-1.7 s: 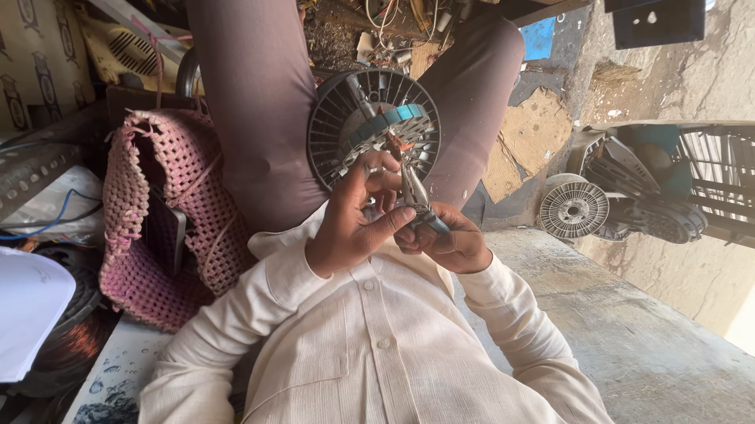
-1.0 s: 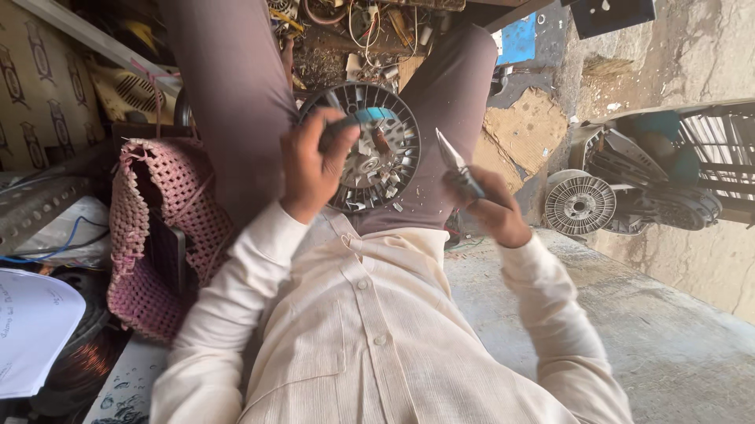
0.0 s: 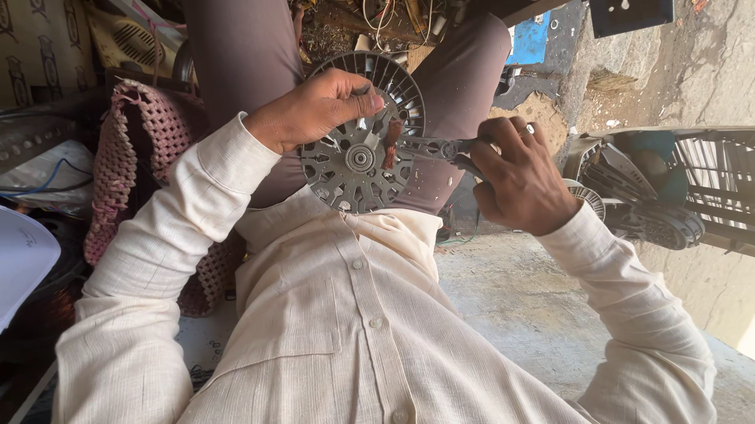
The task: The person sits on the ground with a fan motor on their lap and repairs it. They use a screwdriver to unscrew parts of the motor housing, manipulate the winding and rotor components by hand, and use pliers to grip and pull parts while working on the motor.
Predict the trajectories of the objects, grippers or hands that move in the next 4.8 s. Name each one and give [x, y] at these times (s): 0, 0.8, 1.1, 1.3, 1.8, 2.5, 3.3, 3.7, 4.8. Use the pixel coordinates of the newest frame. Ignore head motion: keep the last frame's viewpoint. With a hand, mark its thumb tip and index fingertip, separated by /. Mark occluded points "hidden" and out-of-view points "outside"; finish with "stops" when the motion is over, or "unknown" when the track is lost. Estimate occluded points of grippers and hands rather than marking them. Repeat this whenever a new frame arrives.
round fan motor stator with teal rim and shaft: [359, 154] [361, 171] [363, 169] [361, 168] [358, 177] [393, 98] [358, 123] [323, 113] [345, 98]
pliers with blue-grey handles: [448, 151] [444, 161] [439, 165] [433, 165] [427, 183] [449, 174] [388, 198] [364, 197] [391, 170]
left hand: [383, 104]/[385, 122] [389, 123]/[394, 142] [392, 122]/[393, 139] [390, 121]/[393, 137] [390, 136]/[384, 147] [378, 64]/[395, 66] [331, 140]/[324, 77] [274, 130]/[285, 68] [340, 120]/[321, 74]
right hand: [491, 178]/[472, 152] [487, 185]/[465, 159] [471, 192]/[455, 163] [459, 191]/[450, 162] [451, 211]/[446, 187] [453, 212]/[446, 193] [392, 255]/[384, 230] [380, 274]/[371, 237] [396, 217]/[390, 193]

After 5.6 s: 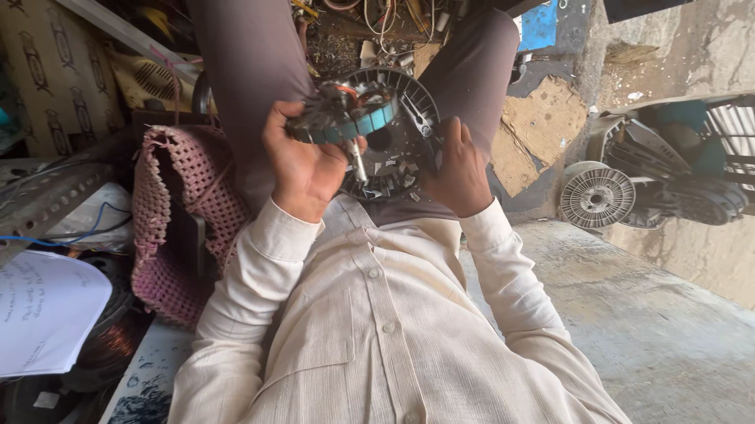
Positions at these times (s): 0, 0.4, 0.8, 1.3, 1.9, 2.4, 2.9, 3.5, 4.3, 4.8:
round fan motor stator with teal rim and shaft: [343, 118] [361, 127] [368, 129] [377, 124] [390, 101] [381, 141] [390, 149] stops
left hand: [293, 104]/[333, 89] [314, 108]/[362, 101] [329, 121]/[379, 111] [348, 161]/[354, 192] [391, 73]/[398, 61] [379, 117]/[384, 106] [394, 128]/[399, 119] [400, 126]/[390, 128] [390, 121]/[379, 130] [389, 119]/[380, 129]
right hand: [424, 160]/[442, 133] [439, 146]/[451, 108] [406, 127]/[396, 108] [411, 107]/[401, 92] [403, 114]/[406, 97] [403, 149]/[404, 123] [392, 176]/[409, 121] [402, 169]/[429, 148] [380, 169]/[379, 178] [394, 165]/[394, 172]

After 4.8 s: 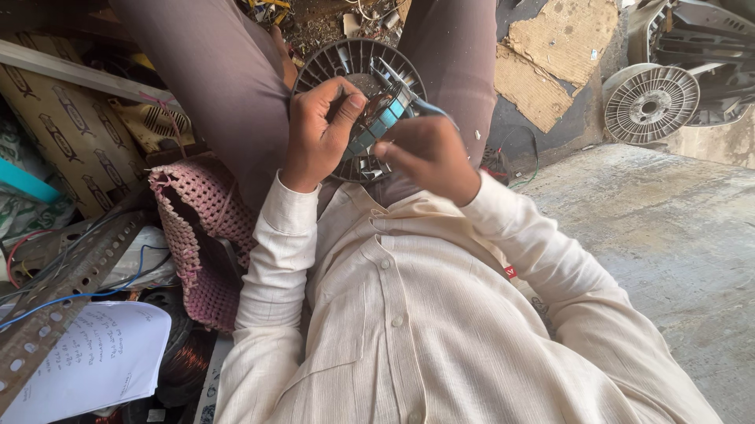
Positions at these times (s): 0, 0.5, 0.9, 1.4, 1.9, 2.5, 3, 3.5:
round fan motor stator with teal rim and shaft: [377, 120] [365, 120] [376, 123] [379, 137] [373, 132] stops
left hand: [364, 93]/[360, 105] [337, 75]/[332, 85] [380, 136]/[370, 99] [401, 171]/[370, 102] [403, 167]/[363, 112] [368, 120]/[366, 110] [399, 113]/[403, 71] [394, 89]/[377, 86]
right hand: [385, 139]/[390, 145] [410, 72]/[409, 76] [404, 66]/[396, 87] [413, 71]/[409, 100] [413, 61]/[407, 92] [411, 65]/[412, 95] [420, 63]/[407, 82] [419, 52]/[406, 72]

